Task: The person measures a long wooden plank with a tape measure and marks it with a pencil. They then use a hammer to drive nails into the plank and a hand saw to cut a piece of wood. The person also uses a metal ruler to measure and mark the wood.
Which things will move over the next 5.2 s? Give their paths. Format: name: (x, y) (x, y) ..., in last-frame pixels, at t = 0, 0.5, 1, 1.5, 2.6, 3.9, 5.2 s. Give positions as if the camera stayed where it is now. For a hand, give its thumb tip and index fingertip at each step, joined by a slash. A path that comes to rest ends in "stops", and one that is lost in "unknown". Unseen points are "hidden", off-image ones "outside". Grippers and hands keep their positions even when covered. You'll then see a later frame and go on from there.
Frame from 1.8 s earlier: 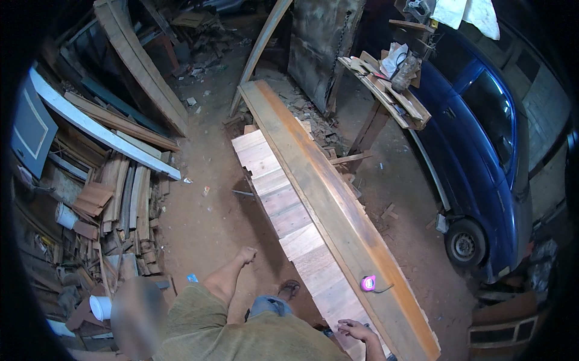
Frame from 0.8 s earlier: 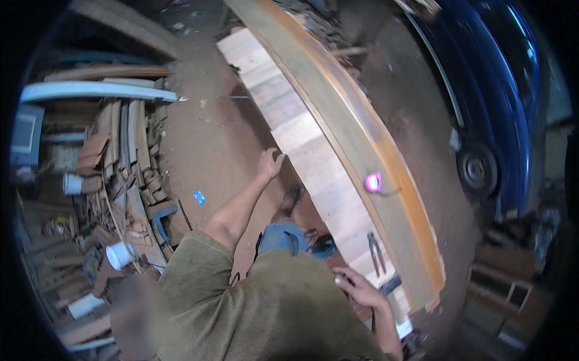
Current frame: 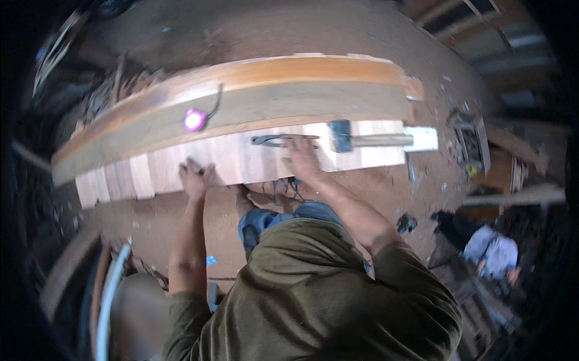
left hand: (212, 168)/(187, 159) (227, 179)/(202, 162) (220, 192)/(206, 176) (227, 185)/(220, 186) (241, 208)/(237, 207) (378, 236)/(372, 235) (471, 235)/(468, 233)
right hand: (285, 159)/(288, 140) (293, 149)/(288, 137) (286, 146)/(283, 138) (304, 181)/(302, 181) (295, 259)/(291, 259) (374, 291)/(371, 289) (432, 271)/(430, 269)

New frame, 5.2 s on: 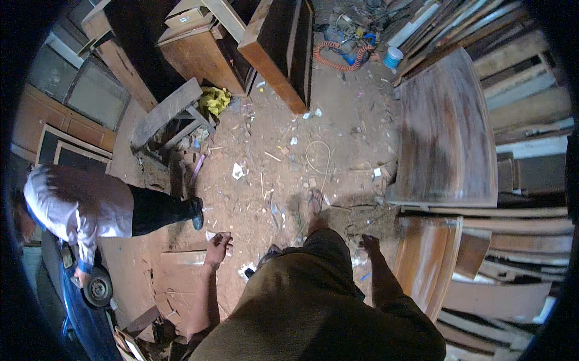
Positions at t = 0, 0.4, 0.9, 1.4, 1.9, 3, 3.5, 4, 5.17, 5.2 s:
long pale wooden beam: (226, 16) (226, 16) outside outside outside outside outside outside outside outside
brown wooden shelf unit: (279, 50) (279, 50) (273, 31) (268, 31) (273, 32) (291, 21) (287, 19) (277, 20) (263, 12) (264, 12)
left hand: (224, 235)/(227, 237) (199, 99)/(203, 104) outside outside outside outside outside outside outside outside
right hand: (357, 235)/(354, 235) (327, 116)/(328, 119) (263, 47)/(270, 45) (241, 48)/(255, 39) (251, 55)/(264, 56) (296, 43)/(304, 50) (288, 43)/(295, 46) (279, 53)/(279, 57) (254, 52)/(259, 59) (254, 53)/(259, 59)

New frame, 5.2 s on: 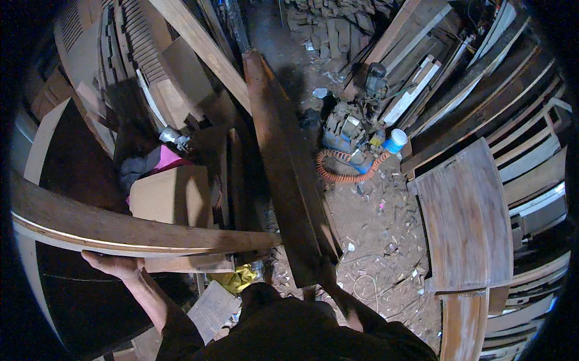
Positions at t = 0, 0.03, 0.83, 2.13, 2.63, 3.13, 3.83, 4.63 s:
long pale wooden beam: (131, 236) (133, 234) (235, 227) stops
brown wooden shelf unit: (289, 176) (292, 176) (320, 191) (279, 150) (287, 162) (310, 156) (293, 145) (283, 139)
left hand: (87, 254)/(85, 226) (87, 254)/(85, 225) (217, 249)/(215, 244) (287, 163)/(259, 166) (300, 149)/(269, 155) (323, 139)/(297, 143) (311, 150)/(282, 148) (291, 159)/(265, 155)
right hand: (314, 261)/(321, 262) (314, 261)/(321, 262) (410, 281)/(410, 283) (277, 136)/(272, 129) (278, 147)/(268, 144) (306, 136)/(295, 134) (315, 132)/(308, 127) (379, 105)/(371, 102)

